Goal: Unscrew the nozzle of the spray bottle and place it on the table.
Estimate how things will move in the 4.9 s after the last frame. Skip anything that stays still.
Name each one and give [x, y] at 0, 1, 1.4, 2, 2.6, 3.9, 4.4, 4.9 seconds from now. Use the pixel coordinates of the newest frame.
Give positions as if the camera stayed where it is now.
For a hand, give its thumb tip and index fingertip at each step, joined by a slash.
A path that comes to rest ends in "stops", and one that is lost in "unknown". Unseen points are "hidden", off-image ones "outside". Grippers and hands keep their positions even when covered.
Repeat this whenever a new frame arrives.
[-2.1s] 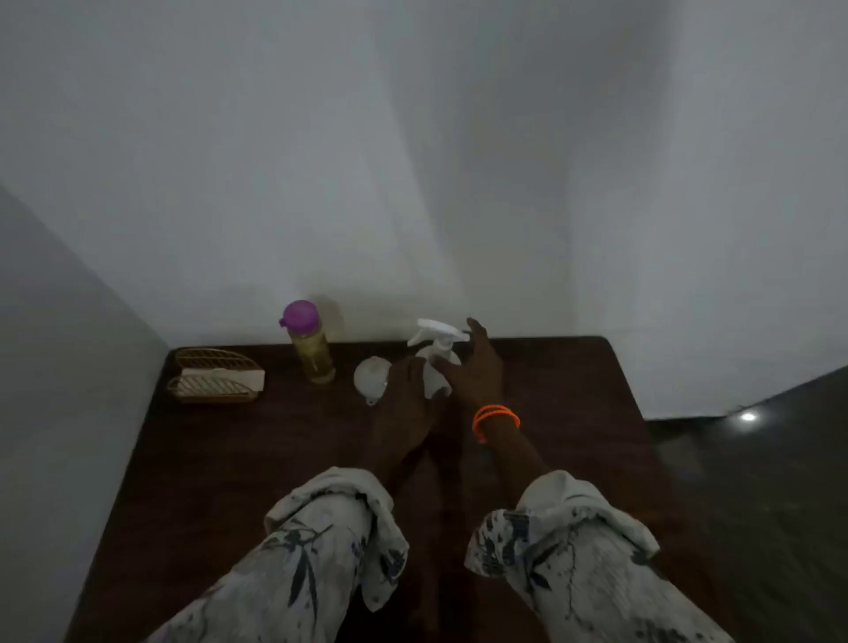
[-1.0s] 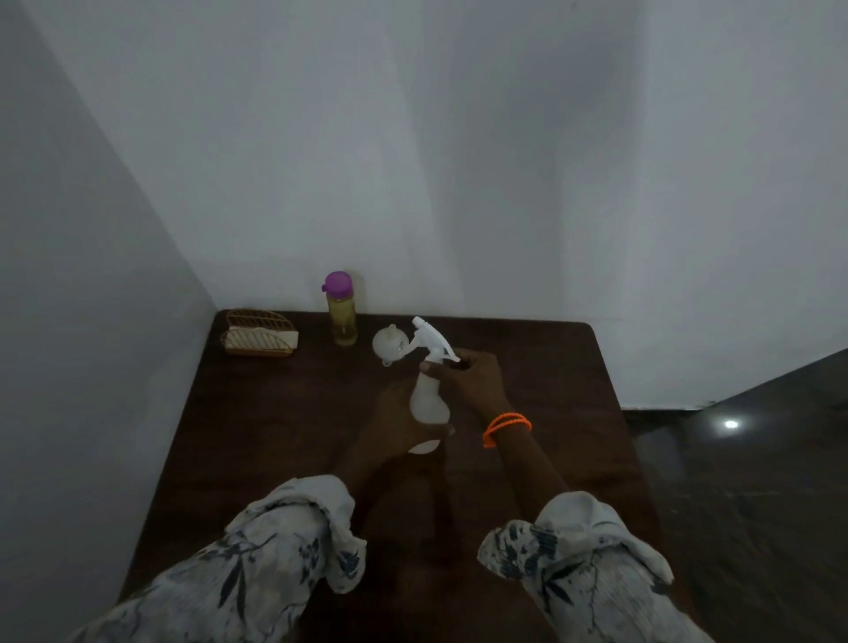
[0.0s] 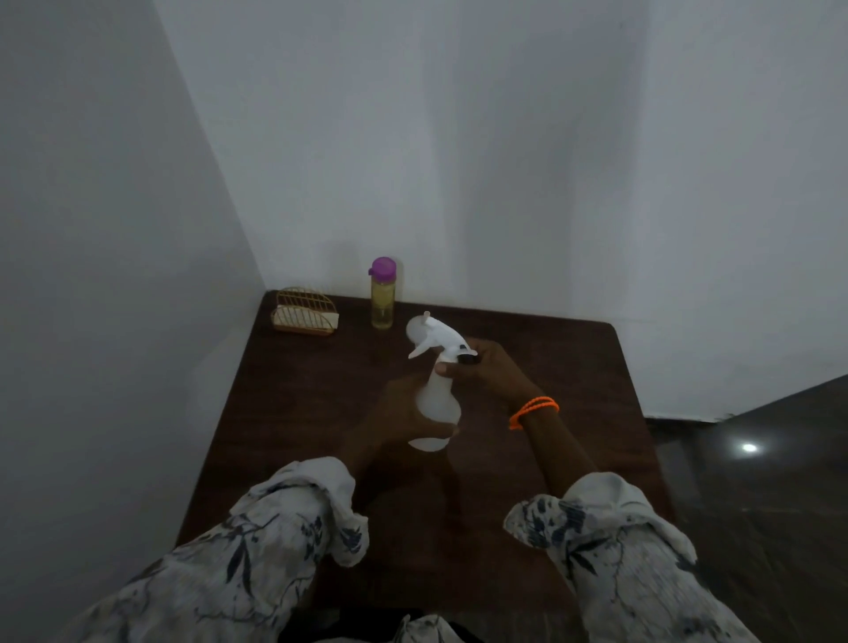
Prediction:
translucent white spray bottle body: [435, 412] [423, 407] [424, 401] [427, 398] [431, 397] [415, 405] [415, 407] [408, 403]
white trigger nozzle with tube: [444, 338] [433, 334] [431, 328] [435, 324] [468, 306] [515, 329] [513, 346] [525, 331]
left hand: [457, 432]/[446, 383] [446, 427]/[431, 380] [446, 421]/[429, 375] [450, 417]/[432, 370] [452, 422]/[430, 370] [427, 434]/[407, 380] [430, 438]/[413, 383] [421, 431]/[406, 381]
right hand: [442, 370]/[442, 358] [429, 367]/[435, 340] [431, 363]/[437, 337] [441, 354]/[441, 332] [452, 326]/[464, 325] [510, 319]/[514, 332] [515, 337]/[518, 344] [526, 327]/[525, 326]

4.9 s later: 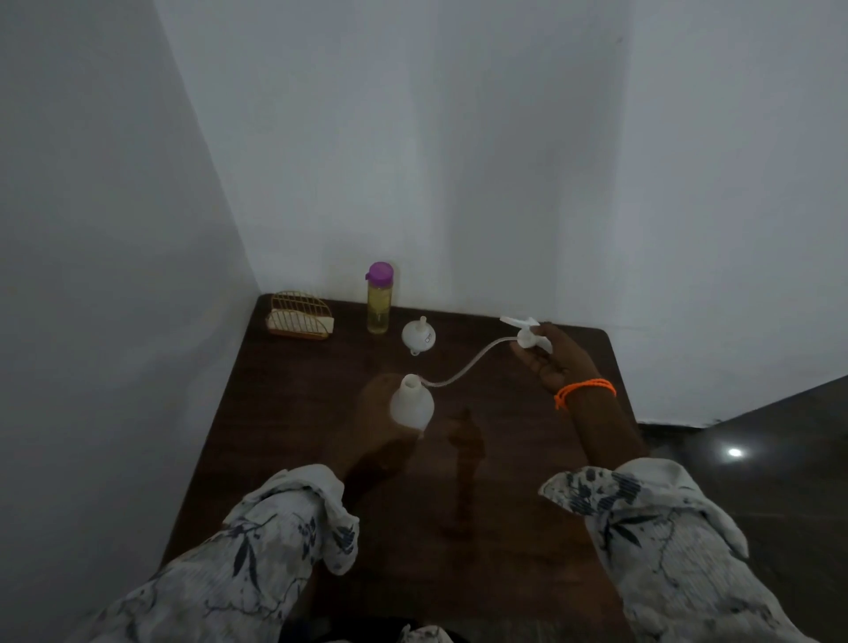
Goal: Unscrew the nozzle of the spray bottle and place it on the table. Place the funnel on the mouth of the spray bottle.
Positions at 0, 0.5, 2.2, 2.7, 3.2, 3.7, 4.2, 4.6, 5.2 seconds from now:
white trigger nozzle with tube: [527, 334] [500, 362] [467, 399] stops
small white funnel: [419, 335] [419, 335] [419, 335] [418, 334] [427, 322] [429, 332] [417, 368] [418, 376] [419, 387]
left hand: [424, 434]/[410, 383] [414, 436]/[401, 388] [387, 377]/[385, 364] unknown
right hand: [529, 330]/[528, 329] [501, 369]/[497, 360] [462, 362]/[458, 364] [436, 342]/[434, 341] [446, 314]/[440, 326] [449, 333]/[447, 332] [441, 369]/[438, 363] [444, 376]/[441, 369] [448, 384]/[444, 381]

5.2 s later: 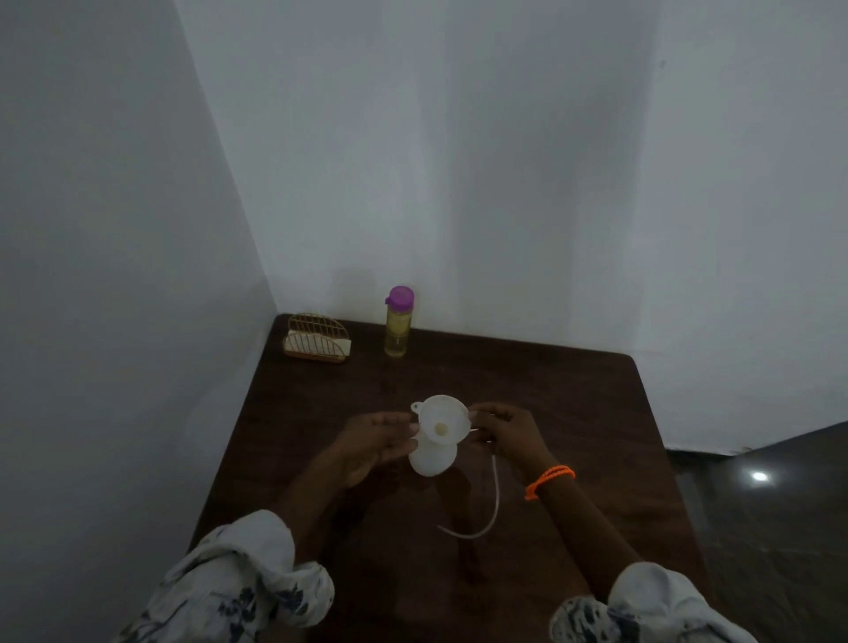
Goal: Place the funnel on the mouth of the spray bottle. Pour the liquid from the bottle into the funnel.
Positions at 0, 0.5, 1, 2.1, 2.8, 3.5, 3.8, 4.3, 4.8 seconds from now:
tall clear bottle: [398, 331] [398, 331] [399, 331] [469, 317] [475, 343] [480, 343] stops
purple bottle cap: [400, 298] [400, 298] [401, 299] [467, 244] [482, 269] [492, 267] [489, 266] [487, 266] [488, 277]
left hand: [415, 434]/[413, 423] [393, 358]/[380, 344] [413, 327]/[398, 311] [459, 239]/[475, 214] [486, 282]/[479, 253] [497, 282]/[499, 224] [503, 281]/[498, 220] [495, 287]/[510, 242] [498, 296]/[519, 250]
right hand: [473, 417]/[469, 413] [441, 358]/[443, 352] [408, 332]/[411, 323] [473, 326]/[463, 297] [479, 346]/[469, 319] [477, 348]/[476, 314] [478, 348]/[475, 314] [475, 345]/[475, 310] [478, 350]/[482, 312]

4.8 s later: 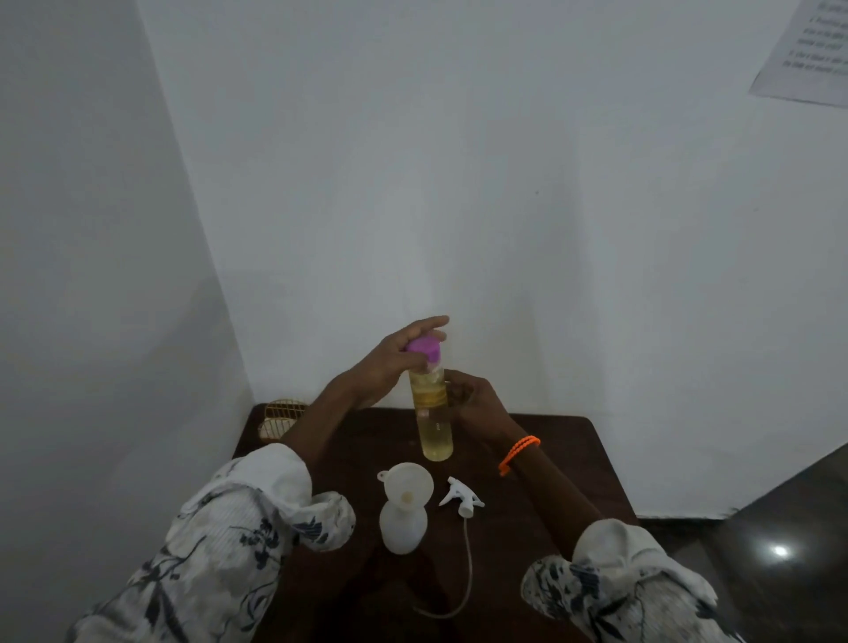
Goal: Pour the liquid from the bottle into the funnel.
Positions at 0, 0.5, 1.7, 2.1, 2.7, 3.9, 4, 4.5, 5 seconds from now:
tall clear bottle: [432, 408] [437, 413] [450, 425] [465, 458] [466, 494] [472, 492] [472, 493] [472, 491] [474, 486]
purple bottle cap: [424, 349] [427, 348] [371, 387] [359, 471] [362, 497] stops
left hand: [433, 363]/[448, 327] [452, 359]/[435, 336] [370, 372]/[386, 368] [376, 445]/[371, 459] [387, 468]/[380, 489] [388, 482]/[384, 493] stops
right hand: [425, 412]/[427, 380] [429, 419]/[434, 381] [447, 443]/[447, 400] [461, 477]/[463, 435] [463, 518]/[459, 473] [470, 519]/[461, 481] [471, 519]/[462, 478] [472, 515]/[461, 475] [472, 511]/[463, 468]

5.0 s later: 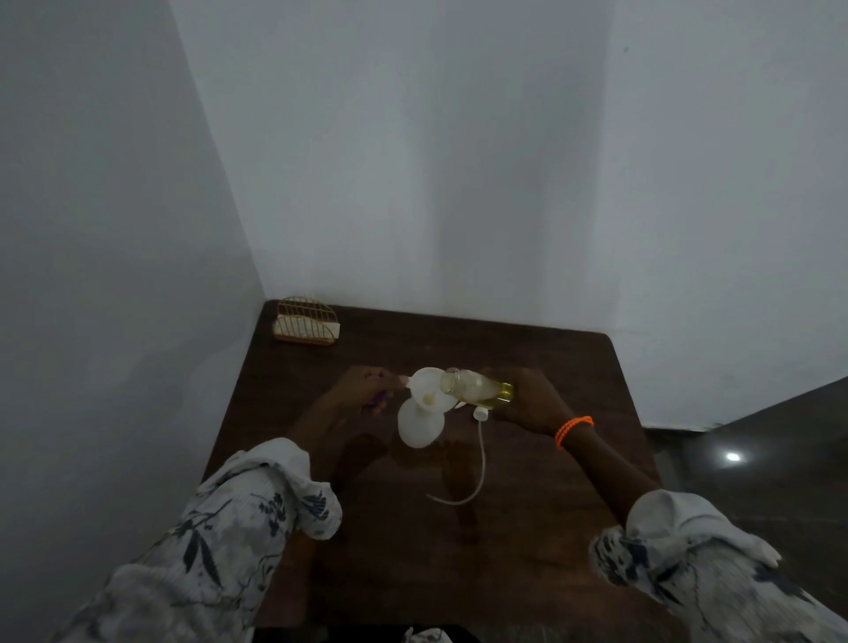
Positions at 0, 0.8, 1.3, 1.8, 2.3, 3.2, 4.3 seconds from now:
right hand: [490, 414]/[482, 374] [491, 407]/[481, 372] [486, 410]/[477, 373] [483, 403]/[475, 369] [484, 399]/[474, 372] [490, 397]/[478, 364] [498, 398]/[484, 363]

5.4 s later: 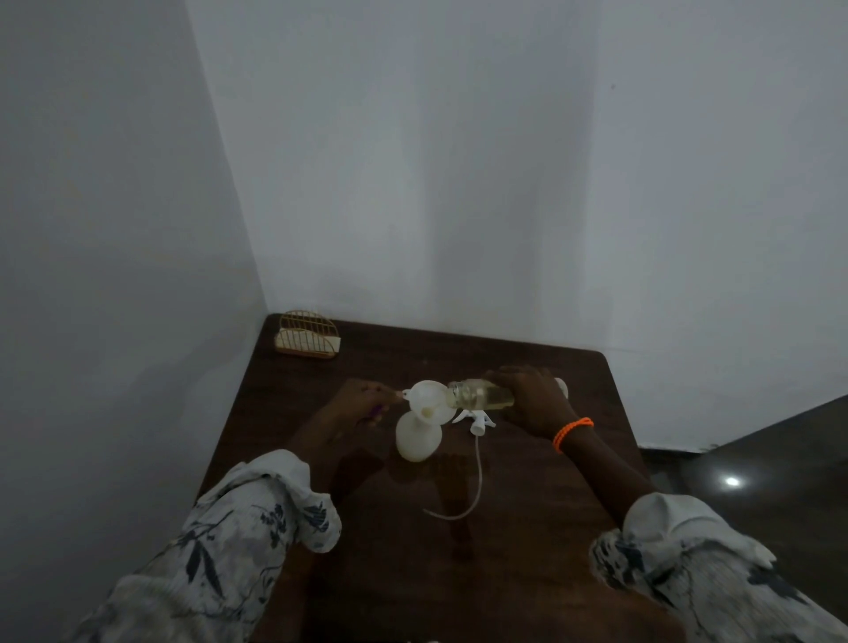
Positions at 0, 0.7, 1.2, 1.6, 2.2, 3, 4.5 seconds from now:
tall clear bottle: [507, 394] [510, 387] [511, 386] [512, 386] [516, 386] [517, 385] [473, 332]
purple bottle cap: [374, 415] [374, 413] [375, 412] [374, 411] [375, 411] [373, 409] [451, 259]
left hand: [395, 396]/[397, 399] [394, 395]/[396, 397] [396, 396]/[397, 397] [394, 395]/[396, 397] [397, 395]/[399, 396] [396, 385]/[392, 391] [470, 269]/[466, 244]
right hand: [497, 410]/[485, 377] [507, 404]/[487, 370] [510, 405]/[488, 369] [506, 402]/[488, 370] [510, 405]/[492, 372] [513, 401]/[491, 371] [456, 342]/[475, 295]

